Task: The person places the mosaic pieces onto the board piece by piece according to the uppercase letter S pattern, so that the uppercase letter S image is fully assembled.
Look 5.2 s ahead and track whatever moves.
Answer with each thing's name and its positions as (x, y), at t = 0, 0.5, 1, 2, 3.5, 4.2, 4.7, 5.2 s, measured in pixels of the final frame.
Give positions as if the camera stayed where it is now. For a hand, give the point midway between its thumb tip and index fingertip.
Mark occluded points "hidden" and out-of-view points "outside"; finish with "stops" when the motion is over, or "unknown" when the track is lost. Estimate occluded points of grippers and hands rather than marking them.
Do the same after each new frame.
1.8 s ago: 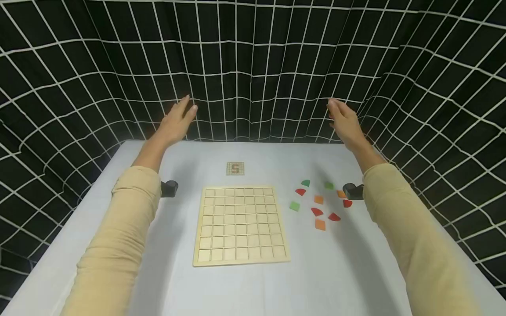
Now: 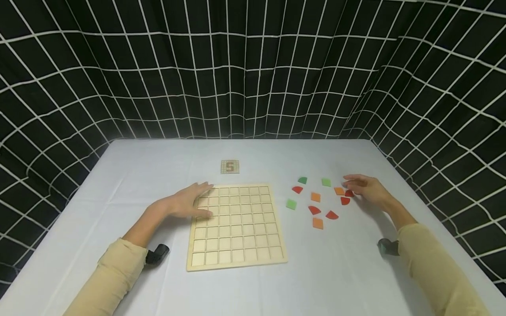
red quarter-circle tile: (349, 193) (350, 194) (354, 195) (330, 182) (259, 191) (247, 197) stops
right hand: (351, 181) (352, 192) (353, 195) (331, 179) (264, 191) (251, 195) stops

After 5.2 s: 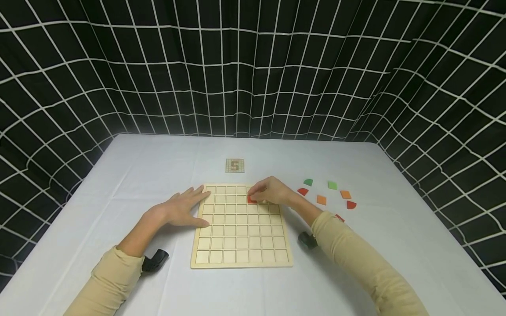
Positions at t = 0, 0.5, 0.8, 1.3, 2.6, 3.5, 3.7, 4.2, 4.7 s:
orange square tile: (321, 200) (321, 200) (321, 200) (321, 200) (321, 199) (318, 192) (312, 190) (287, 188) (267, 188)
right hand: (254, 196) (271, 178) (289, 171) (313, 173) (323, 197) (319, 193) (312, 189) (288, 185) (268, 185)

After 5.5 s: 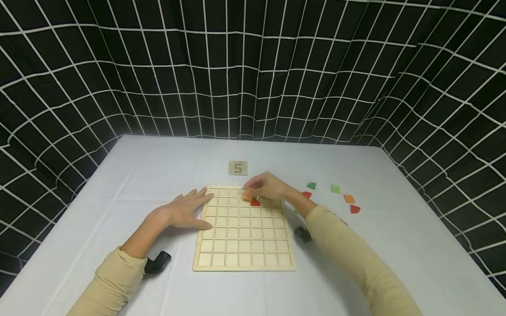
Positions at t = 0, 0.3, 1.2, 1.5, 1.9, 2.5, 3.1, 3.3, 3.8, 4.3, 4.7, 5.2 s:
red quarter-circle tile: (307, 195) (307, 195) (307, 195) (307, 195) (307, 195) (307, 195) (307, 195) (307, 195) (306, 194) (307, 194) (308, 191) (300, 186)
right hand: (249, 193) (246, 195) (245, 195) (250, 185) (266, 173) (287, 172) (305, 179) (306, 183) (309, 191) (309, 193) (309, 191) (302, 186)

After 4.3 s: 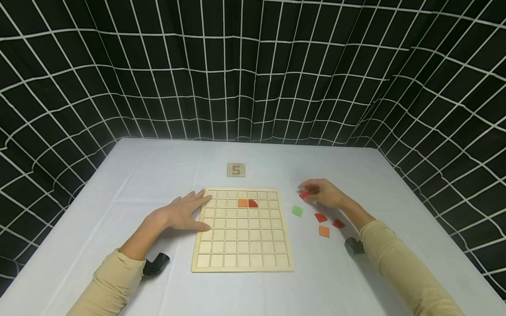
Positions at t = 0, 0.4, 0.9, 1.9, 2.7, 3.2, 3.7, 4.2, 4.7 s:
red quarter-circle tile: (304, 195) (305, 192) (298, 186) (264, 190) (241, 197) (232, 200) stops
right hand: (307, 194) (307, 191) (299, 187) (267, 190) (244, 197) (236, 201) (233, 203) (233, 199) (233, 198)

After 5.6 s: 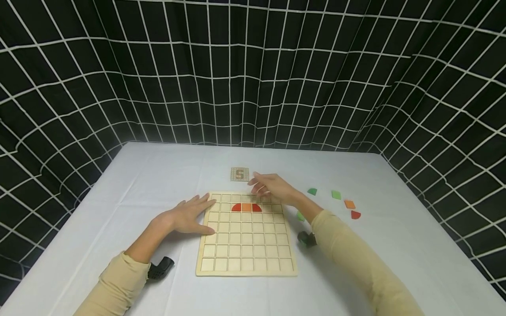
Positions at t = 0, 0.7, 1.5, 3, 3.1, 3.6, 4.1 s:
light green square tile: (300, 216) (300, 216) (300, 216) (297, 205) (295, 204) (282, 205) (266, 208)
right hand: (256, 180) (287, 184) (301, 205) (299, 207) (297, 206) (284, 205) (269, 209)

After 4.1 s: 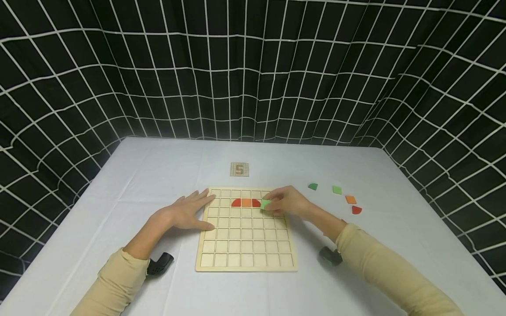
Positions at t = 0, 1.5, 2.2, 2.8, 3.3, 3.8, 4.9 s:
light green square tile: (266, 205) (234, 212) stops
right hand: (269, 205) (241, 210) (245, 201) (275, 182) (302, 182) (324, 187) (345, 210)

